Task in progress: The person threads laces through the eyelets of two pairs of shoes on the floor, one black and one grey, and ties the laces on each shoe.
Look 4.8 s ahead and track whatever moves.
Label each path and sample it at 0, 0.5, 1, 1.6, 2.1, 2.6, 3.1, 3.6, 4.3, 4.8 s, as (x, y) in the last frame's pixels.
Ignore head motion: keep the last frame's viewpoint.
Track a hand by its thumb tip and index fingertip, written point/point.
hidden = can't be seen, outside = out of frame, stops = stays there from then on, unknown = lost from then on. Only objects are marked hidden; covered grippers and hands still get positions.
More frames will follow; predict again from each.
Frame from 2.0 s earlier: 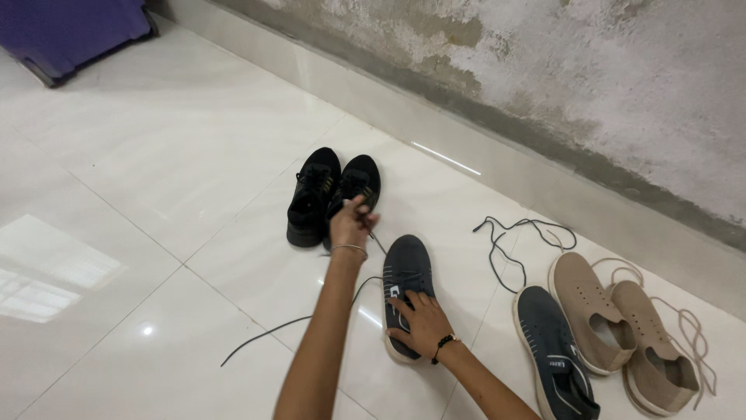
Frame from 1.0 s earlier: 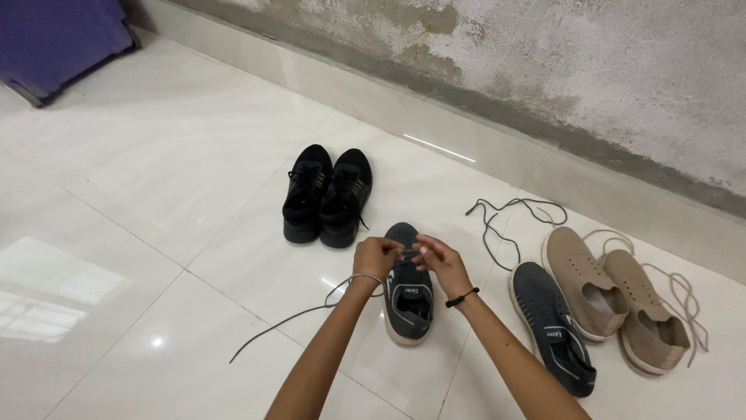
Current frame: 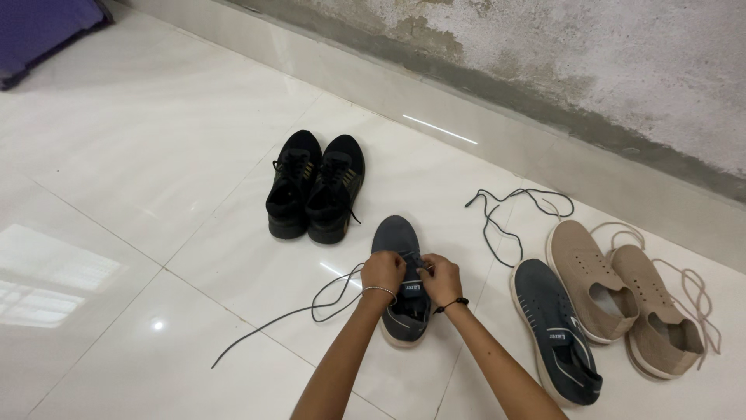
dark grey shoelace: (359, 280) (358, 278) (357, 279) (360, 275) (359, 273) (359, 270) (358, 274) (413, 253) (390, 263) (388, 260)
left hand: (402, 261)/(399, 263) (402, 259)/(401, 259) (400, 256)/(400, 256) (404, 257)/(403, 256) (403, 258)/(405, 257) (399, 258)/(406, 255) (408, 279)/(398, 251) (395, 278)/(356, 237) (391, 302)/(368, 256) (376, 298)/(364, 259)
right hand: (418, 269)/(422, 257) (420, 268)/(420, 258) (419, 268)/(422, 257) (418, 267)/(420, 256) (420, 263)/(418, 256) (419, 261)/(417, 256) (427, 244)/(429, 243) (545, 258)/(548, 255) (412, 268)/(403, 264) (395, 260)/(394, 258)

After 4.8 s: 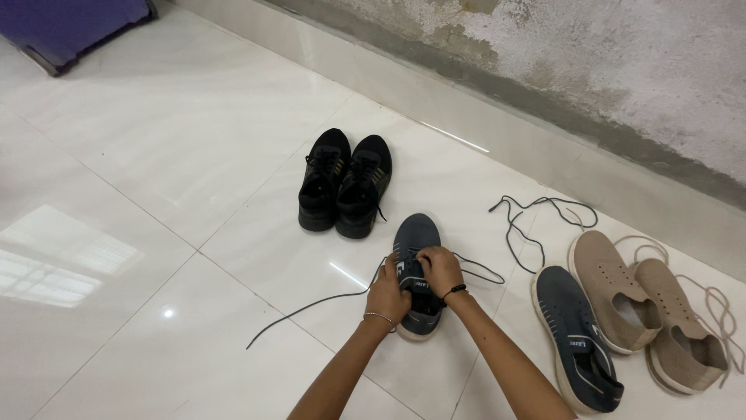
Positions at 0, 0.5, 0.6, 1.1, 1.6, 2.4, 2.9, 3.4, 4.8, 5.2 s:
dark grey sneaker with white sole: (416, 275) (417, 275) (417, 276) (417, 276) (415, 276) (412, 279) (419, 275) (418, 267) (424, 267) (422, 260)
dark grey shoelace: (414, 258) (413, 257) (413, 257) (413, 257) (411, 257) (410, 255) (384, 267) (388, 252) (383, 249) (380, 248)
left hand: (402, 294)/(392, 255) (401, 290)/(397, 263) (401, 290)/(397, 262) (400, 288)/(402, 262) (400, 286)/(402, 260) (403, 264)/(393, 264) (234, 298)/(230, 300) (368, 265)/(377, 245) (429, 248)/(428, 241) (423, 243)/(420, 241)
right hand: (421, 258)/(420, 256) (420, 261)/(419, 260) (419, 260)/(418, 259) (417, 260)/(415, 257) (414, 256)/(417, 241) (394, 323)/(397, 295) (409, 314)/(419, 292) (417, 309)/(420, 283) (441, 248)/(438, 247) (435, 247)/(445, 235)

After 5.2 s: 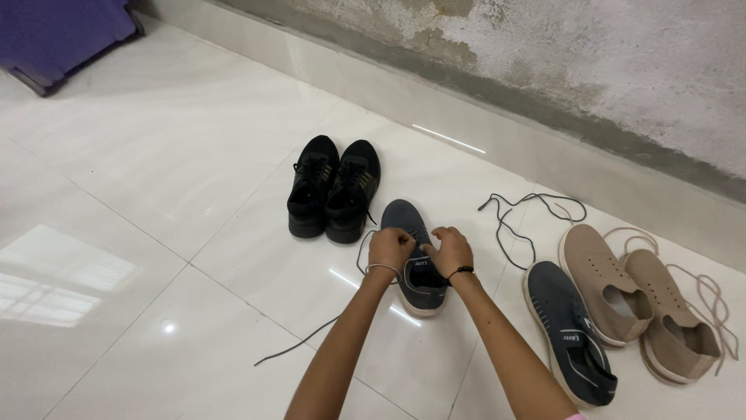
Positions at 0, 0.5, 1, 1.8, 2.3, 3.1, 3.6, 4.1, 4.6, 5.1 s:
dark grey sneaker with white sole: (413, 258) (417, 258) (418, 258) (418, 260) (417, 262) (414, 268) (410, 265) (415, 272) (409, 275) (408, 275)
dark grey shoelace: (371, 249) (376, 260) (377, 257) (372, 261) (371, 261) (370, 267) (416, 252) (431, 266) (410, 257) (409, 256)
left hand: (412, 241)/(410, 240) (416, 244)/(415, 244) (418, 240)/(418, 242) (420, 248)/(419, 241) (422, 251)/(419, 246) (421, 253)/(418, 252) (412, 275)/(391, 234) (410, 294)/(389, 247) (392, 284)/(387, 263) (388, 277)/(393, 258)
right hand: (425, 245)/(434, 233) (434, 246)/(433, 241) (434, 246)/(432, 240) (433, 247)/(430, 244) (430, 250)/(429, 245) (428, 252)/(427, 247) (461, 258)/(464, 265) (525, 247)/(519, 245) (418, 264)/(417, 263) (412, 262)/(411, 262)

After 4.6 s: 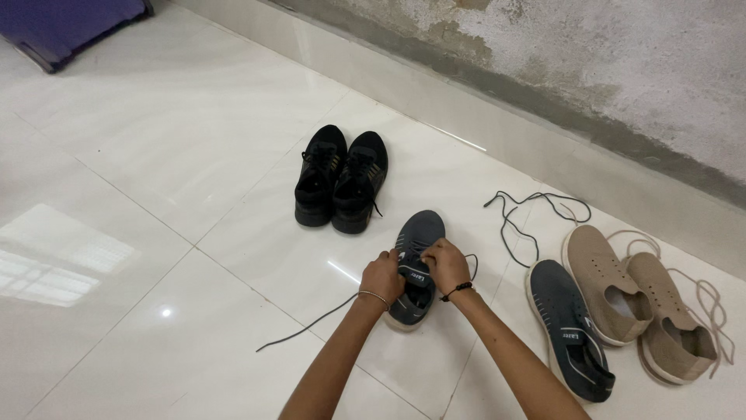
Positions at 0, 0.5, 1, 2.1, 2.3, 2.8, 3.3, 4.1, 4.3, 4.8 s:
dark grey shoelace: (417, 252) (416, 251) (416, 251) (411, 249) (410, 249) (407, 249) (390, 248) (389, 243) (397, 245) (396, 244)
left hand: (398, 278)/(394, 257) (395, 271)/(400, 252) (401, 269)/(404, 259) (398, 269)/(401, 256) (398, 269)/(400, 257) (400, 265)/(397, 254) (333, 217)/(335, 221) (386, 241)/(387, 240) (397, 254)/(395, 250) (392, 247)/(384, 242)
right hand: (425, 259)/(424, 258) (419, 257)/(418, 257) (419, 258)/(416, 255) (419, 256)/(419, 245) (417, 259)/(422, 248) (408, 253)/(418, 240) (399, 321)/(395, 293) (412, 315)/(401, 293) stops

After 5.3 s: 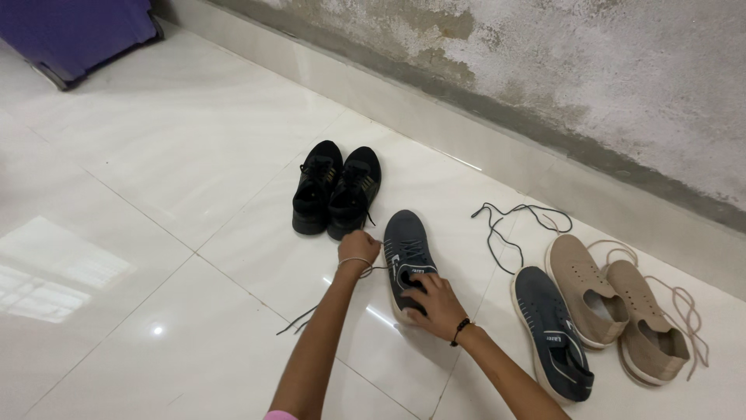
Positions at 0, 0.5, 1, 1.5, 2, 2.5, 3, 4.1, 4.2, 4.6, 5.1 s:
dark grey shoelace: (385, 253) (385, 256) (411, 252) (407, 253) (406, 252) (403, 254) (404, 255) (405, 257) (405, 257) (415, 253) (417, 262)
left hand: (376, 242)/(373, 246) (358, 218)/(369, 220) (423, 249)/(423, 243) (416, 258)/(418, 256) (421, 256)/(421, 256) (422, 261)/(423, 256) (423, 259)/(424, 257) (423, 260)/(422, 257) (424, 262)/(422, 254) (401, 275)/(380, 242) (388, 265)/(385, 270)
right hand: (407, 312)/(404, 295) (406, 260)/(399, 260) (428, 247)/(426, 245) (436, 259)/(437, 257) (435, 260)/(437, 256) (435, 261)/(437, 258) (436, 262)/(434, 260) (434, 259)/(433, 255) (430, 257)/(430, 253) (463, 261)/(464, 269) (444, 268)/(442, 288)

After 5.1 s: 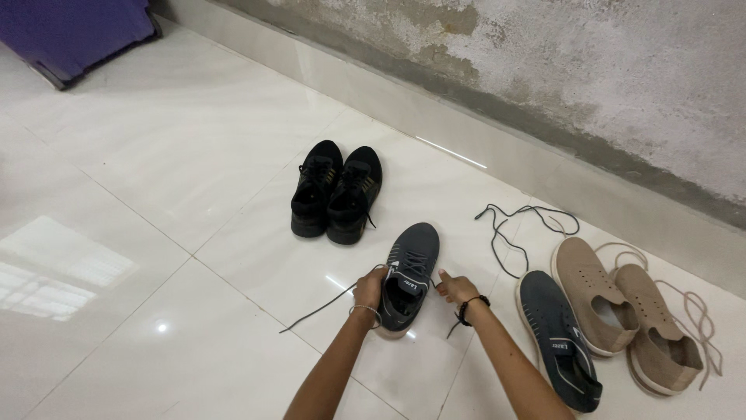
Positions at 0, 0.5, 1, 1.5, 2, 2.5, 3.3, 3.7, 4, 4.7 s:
dark grey shoelace: (414, 264) (405, 245) (412, 249) (411, 252) (404, 251) (407, 259) (407, 258) (402, 256) (410, 251) (408, 252)
left hand: (384, 268)/(380, 272) (403, 234)/(407, 229) (411, 260)/(410, 238) (409, 248)/(408, 252) (400, 241)/(402, 247) (348, 262)/(344, 265) (383, 261)/(382, 257) (378, 250)/(378, 254) (402, 240)/(411, 244) (408, 257)/(404, 252)
right hand: (441, 270)/(439, 290) (412, 242)/(409, 236) (417, 245)/(423, 240) (420, 245)/(417, 246) (407, 265)/(414, 262) (485, 260)/(487, 263) (430, 269)/(429, 268) (445, 252)/(440, 263) (422, 244)/(413, 245) (414, 244)/(415, 240)

